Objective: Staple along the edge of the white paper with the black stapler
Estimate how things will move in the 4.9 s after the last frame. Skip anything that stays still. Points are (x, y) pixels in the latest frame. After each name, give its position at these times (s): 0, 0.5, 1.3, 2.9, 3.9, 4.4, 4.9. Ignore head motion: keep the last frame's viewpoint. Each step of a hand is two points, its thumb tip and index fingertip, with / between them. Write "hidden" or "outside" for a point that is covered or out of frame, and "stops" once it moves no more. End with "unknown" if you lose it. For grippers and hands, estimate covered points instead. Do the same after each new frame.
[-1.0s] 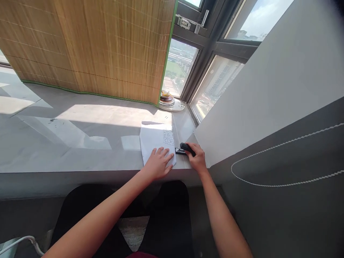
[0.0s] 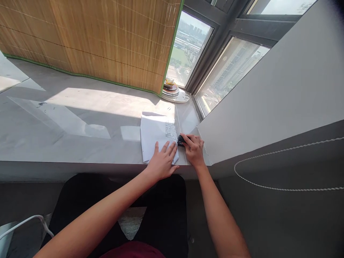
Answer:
black stapler: (184, 140) (183, 141) (190, 139) (116, 132) (116, 132) (134, 137) (134, 140)
white paper sheets: (159, 138) (159, 138) (159, 138) (114, 133) (138, 140) (129, 138) (129, 138)
left hand: (180, 165)/(181, 147) (179, 165)/(180, 147) (159, 144)/(160, 137) unknown
right hand: (185, 142)/(180, 134) (185, 142)/(178, 136) (190, 138)/(192, 132) (99, 104)/(108, 97) (133, 110)/(139, 104) (131, 136)/(137, 133) (138, 143)/(142, 136)

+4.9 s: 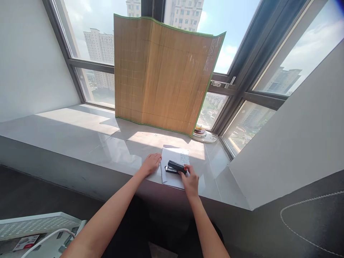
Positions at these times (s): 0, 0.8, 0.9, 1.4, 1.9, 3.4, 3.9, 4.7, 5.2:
black stapler: (176, 168) (168, 166) (164, 165) (179, 164) stops
small strip of staples: hidden hidden (157, 160) (154, 163) (165, 164) (200, 146) stops
left hand: (160, 158)/(163, 160) (147, 150)/(154, 151) (148, 154)/(155, 153) (152, 158)/(156, 154) (162, 155)/(172, 155) (156, 139)/(157, 137) (155, 141)/(158, 142) (157, 155)/(162, 153) (165, 160)/(168, 160)
right hand: (181, 170)/(182, 165) (173, 167)/(170, 164) (169, 170)/(164, 166) (178, 164)/(181, 163) (168, 166)/(163, 166) (196, 157)/(196, 153) (196, 156)/(196, 155) (176, 168)/(178, 159) (181, 168)/(178, 162)

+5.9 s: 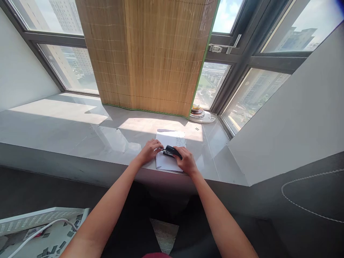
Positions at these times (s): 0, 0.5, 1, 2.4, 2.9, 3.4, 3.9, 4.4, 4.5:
white paper sheets: (170, 150) (170, 150) (170, 150) (192, 157) (169, 150) (155, 147) (179, 152) (181, 152) (182, 152)
left hand: (161, 149)/(164, 149) (162, 149)/(165, 149) (161, 154)/(164, 143) (154, 139)/(155, 145) (143, 136)/(147, 140) (132, 141)/(132, 141) stops
right hand: (175, 154)/(171, 148) (178, 152)/(175, 146) (169, 156)/(166, 151) (189, 132)/(193, 128) (163, 129)/(170, 123) (152, 131)/(151, 127) (175, 141)/(173, 137) (179, 138)/(176, 135) (179, 137)/(177, 135)

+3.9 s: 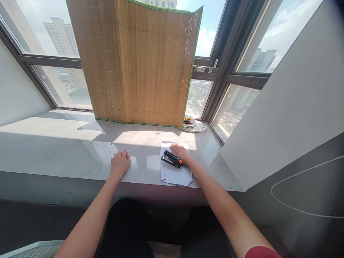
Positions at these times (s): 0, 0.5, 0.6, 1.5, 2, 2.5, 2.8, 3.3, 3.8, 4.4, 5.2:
black stapler: (172, 159) (172, 159) (172, 159) (204, 166) (203, 164) (201, 163) stops
left hand: (127, 156)/(127, 157) (128, 156)/(127, 156) (128, 156)/(127, 157) (190, 179)/(192, 170) (197, 181)/(198, 170) unknown
right hand: (171, 152)/(168, 148) (175, 149)/(172, 146) (175, 148)/(173, 146) (205, 167)/(202, 159) (203, 164)/(199, 155) (202, 164)/(197, 155) (202, 164)/(197, 157) (202, 164)/(195, 159) (201, 163)/(198, 156) stops

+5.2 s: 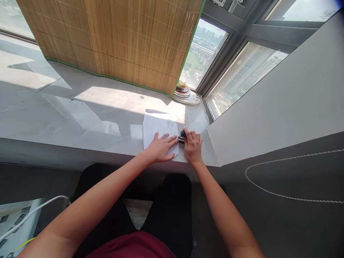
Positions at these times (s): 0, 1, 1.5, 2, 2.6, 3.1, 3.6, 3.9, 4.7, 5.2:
black stapler: (184, 136) (186, 136) (188, 136) (152, 135) (155, 135) (148, 133) (150, 130) (144, 132) (150, 135) (150, 135)
small strip of staples: hidden hidden hidden hidden hidden hidden (125, 135) (124, 136) (156, 119) (175, 109)
left hand: (175, 154)/(180, 141) (174, 154)/(178, 143) (166, 149)/(169, 140) (137, 135)/(143, 130) (125, 125)/(132, 125) (110, 123)/(122, 121) (109, 125)/(117, 122) (109, 125)/(117, 122) (116, 127)/(113, 120) (116, 126)/(114, 120)
right hand: (184, 137)/(183, 129) (189, 136)/(188, 129) (189, 137)/(192, 133) (153, 136)/(152, 130) (168, 133)/(163, 129) (145, 136)/(142, 131) (146, 132)/(147, 128) (133, 132)/(132, 129) (178, 113)/(176, 113) (179, 113)/(178, 113)

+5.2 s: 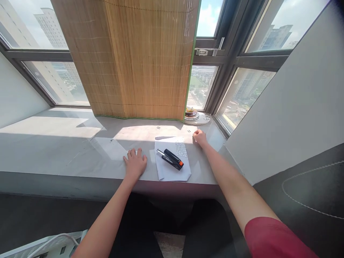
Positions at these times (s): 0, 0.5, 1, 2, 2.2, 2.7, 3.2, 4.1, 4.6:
black stapler: (171, 159) (171, 159) (171, 159) (172, 159) (172, 158) (173, 159) (172, 158) (174, 158) (204, 164)
small strip of staples: (158, 128) (158, 128) hidden hidden hidden (156, 158) (160, 156) hidden hidden
right hand: (193, 135)/(192, 135) (193, 144)/(193, 146) (193, 144)/(192, 146) (173, 163)/(174, 161) (173, 163)/(174, 161) (173, 162)/(174, 160) (173, 162)/(175, 161) (175, 159)/(175, 156) (210, 164)/(205, 157)

